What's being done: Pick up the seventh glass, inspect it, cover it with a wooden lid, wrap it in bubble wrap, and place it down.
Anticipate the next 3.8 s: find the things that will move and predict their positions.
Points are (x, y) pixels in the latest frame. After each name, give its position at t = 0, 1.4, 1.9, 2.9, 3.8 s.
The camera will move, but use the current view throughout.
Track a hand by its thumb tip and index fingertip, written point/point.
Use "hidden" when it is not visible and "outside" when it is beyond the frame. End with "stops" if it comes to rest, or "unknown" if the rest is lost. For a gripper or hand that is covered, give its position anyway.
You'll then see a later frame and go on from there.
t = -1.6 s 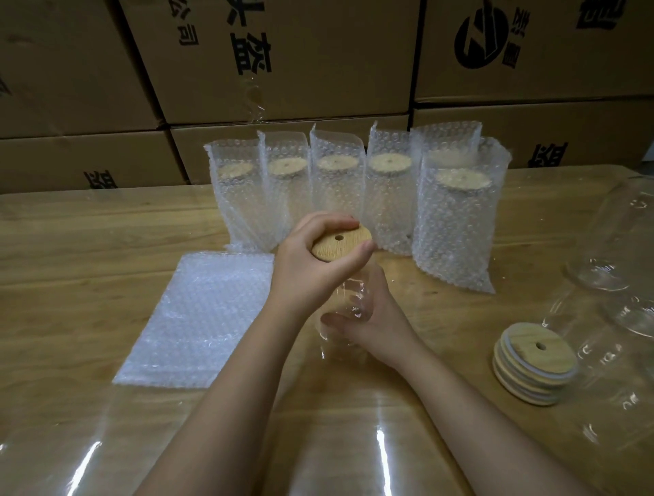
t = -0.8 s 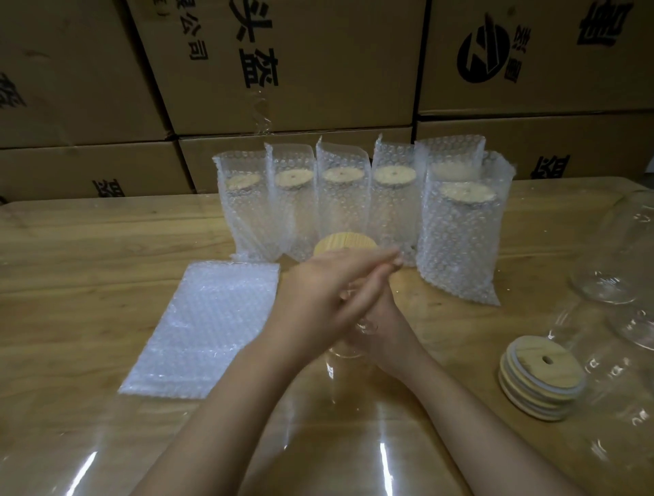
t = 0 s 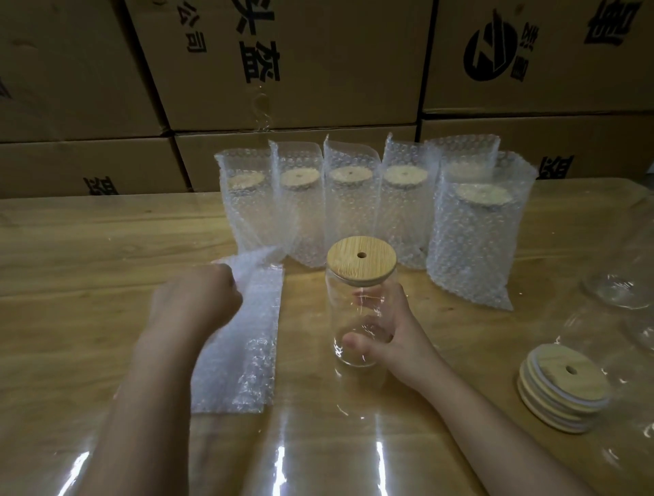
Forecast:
clear drinking glass: (360, 310) (354, 324) stops
bubble wrap bag: (237, 317) (265, 224) (342, 234) (324, 242) (296, 228)
left hand: (222, 283)/(227, 296) (210, 163)/(179, 137) (342, 340)/(308, 303) (311, 223)/(298, 204) (264, 228)/(269, 211)
right hand: (339, 344)/(358, 282) (361, 211)/(349, 219) (388, 203)/(392, 170) (347, 230)/(352, 206) (371, 200)/(383, 227)

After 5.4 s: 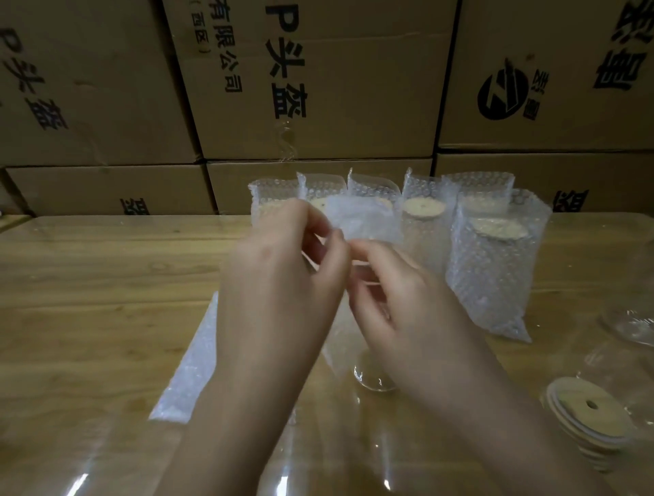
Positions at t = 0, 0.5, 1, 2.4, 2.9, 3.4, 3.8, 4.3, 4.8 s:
clear drinking glass: (374, 366) (374, 366) (374, 366) (423, 236) (381, 220) (401, 237) (388, 267) (379, 320) (372, 326)
round wooden lid: hidden hidden hidden (478, 210) (471, 205) (476, 205) (420, 231) (392, 275) (373, 278)
bubble wrap bag: (353, 281) (351, 292) (350, 302) (331, 274) (325, 254) (336, 276) (354, 293) (371, 325) (372, 322)

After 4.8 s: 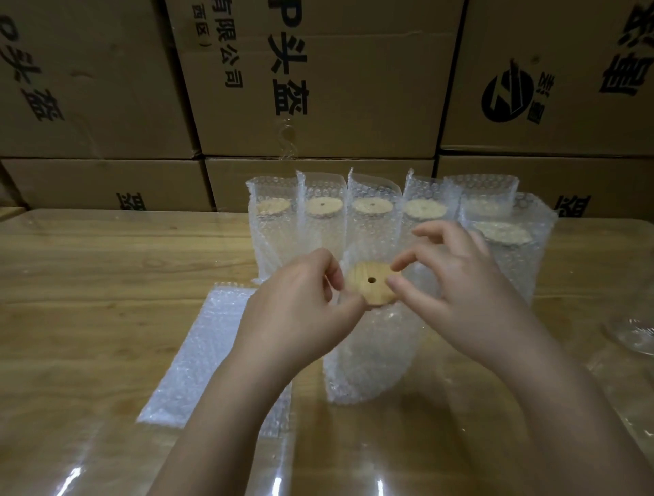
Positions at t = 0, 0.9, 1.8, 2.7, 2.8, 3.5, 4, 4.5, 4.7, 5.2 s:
clear drinking glass: (370, 332) (362, 334) (362, 334) (362, 334) (362, 334) (370, 333) (356, 309) (412, 276) (423, 277) (437, 276)
round wooden lid: (372, 282) (365, 283) (365, 283) (365, 283) (365, 283) (371, 284) (346, 254) (411, 230) (421, 232) (440, 231)
bubble wrap bag: (370, 327) (358, 325) (360, 321) (367, 323) (367, 324) (372, 321) (362, 301) (421, 271) (431, 272) (445, 269)
left hand: (362, 292)/(344, 293) (290, 241)/(299, 246) (309, 268)/(307, 270) (303, 268)/(306, 268) (302, 272)/(305, 268) (371, 372)/(361, 303) (366, 334)/(337, 290) (432, 289)/(384, 248) (444, 288)/(395, 249) (456, 287)/(399, 246)
right hand: (386, 277)/(385, 269) (422, 265)/(423, 269) (425, 253)/(415, 255) (432, 261)/(425, 256) (431, 261)/(427, 255) (387, 320)/(384, 270) (394, 299)/(396, 316) (387, 385)/(402, 398) (389, 386)/(404, 400) (395, 380)/(404, 393)

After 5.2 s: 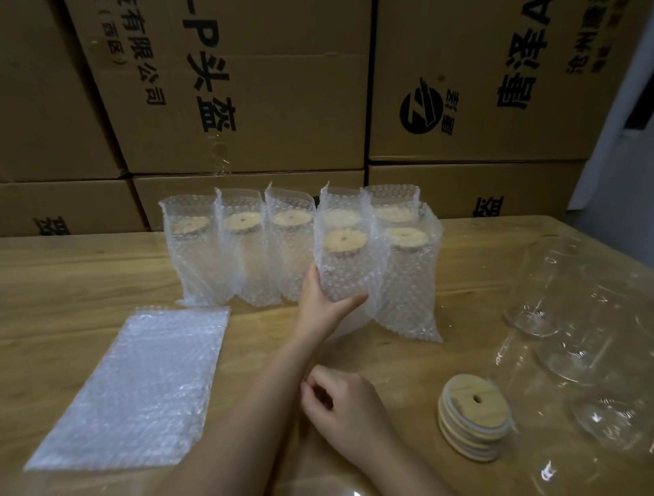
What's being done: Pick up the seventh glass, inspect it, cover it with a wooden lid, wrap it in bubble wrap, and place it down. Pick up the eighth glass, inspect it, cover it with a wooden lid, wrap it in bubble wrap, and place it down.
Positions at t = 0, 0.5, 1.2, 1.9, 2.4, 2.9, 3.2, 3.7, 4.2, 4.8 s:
clear drinking glass: (543, 286) (543, 286) (543, 286) (543, 286) (543, 286) (498, 273) (557, 148) (281, 341) (272, 338) (291, 361)
left hand: (368, 291)/(320, 256) (352, 325)/(326, 287) (353, 312)/(325, 282) (275, 376)/(265, 414) (273, 376)/(260, 413) (273, 375)/(262, 412) (263, 371)/(261, 411) (211, 357)/(255, 340) (209, 356)/(219, 337) (247, 377)/(241, 338)
right hand: (302, 388)/(311, 400) (299, 382)/(313, 400) (299, 381)/(313, 397) (302, 384)/(308, 403) (503, 245)/(510, 242) (525, 259)/(503, 258) (583, 200)/(548, 178) (306, 386)/(291, 373) (308, 390)/(328, 326) (324, 371)/(334, 322)

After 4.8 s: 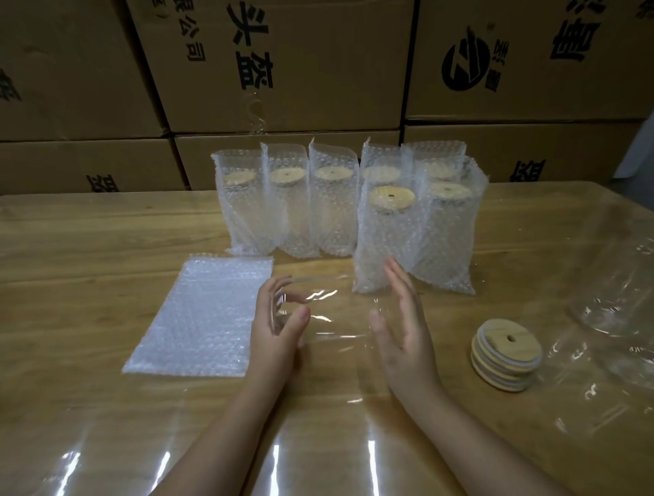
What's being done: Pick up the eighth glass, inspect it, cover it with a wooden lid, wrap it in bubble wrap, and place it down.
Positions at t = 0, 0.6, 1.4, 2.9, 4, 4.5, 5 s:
clear drinking glass: (329, 307) (315, 294) (309, 292) (328, 311) (325, 321) (323, 322) (331, 297)
left hand: (304, 305)/(296, 275) (269, 289)/(284, 277) (259, 279)/(271, 268) (291, 294)/(294, 268) (291, 292)/(296, 276) (280, 287)/(301, 284) (299, 286)/(320, 303)
right hand: (371, 305)/(380, 264) (355, 316)/(360, 275) (364, 308)/(344, 290) (373, 298)/(368, 282) (356, 305)/(364, 290) (337, 357)/(352, 291) (340, 282)/(388, 239)

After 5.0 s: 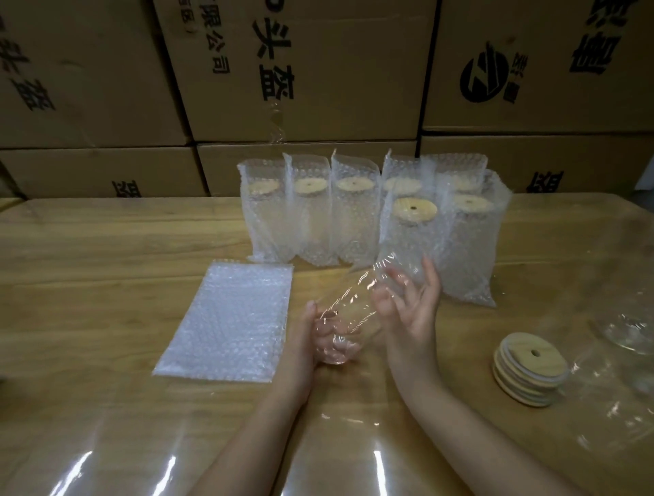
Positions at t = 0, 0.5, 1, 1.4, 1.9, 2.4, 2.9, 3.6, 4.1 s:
clear drinking glass: (358, 307) (341, 299) (341, 294) (357, 311) (351, 314) (311, 304) (354, 338) (342, 292) (347, 313)
left hand: (324, 295)/(342, 312) (341, 315)/(319, 270) (335, 296)/(323, 270) (357, 313)/(342, 274) (346, 316)/(357, 279) (290, 290)/(311, 276) (347, 297)/(351, 282) (337, 300)/(315, 269) (335, 296)/(352, 279)
right hand: (369, 293)/(415, 251) (346, 282)/(375, 251) (326, 324)/(329, 284) (376, 287)/(381, 252) (343, 313)/(367, 272) (310, 348)/(287, 322) (364, 294)/(378, 255) (339, 318)/(366, 271) (354, 307)/(351, 266)

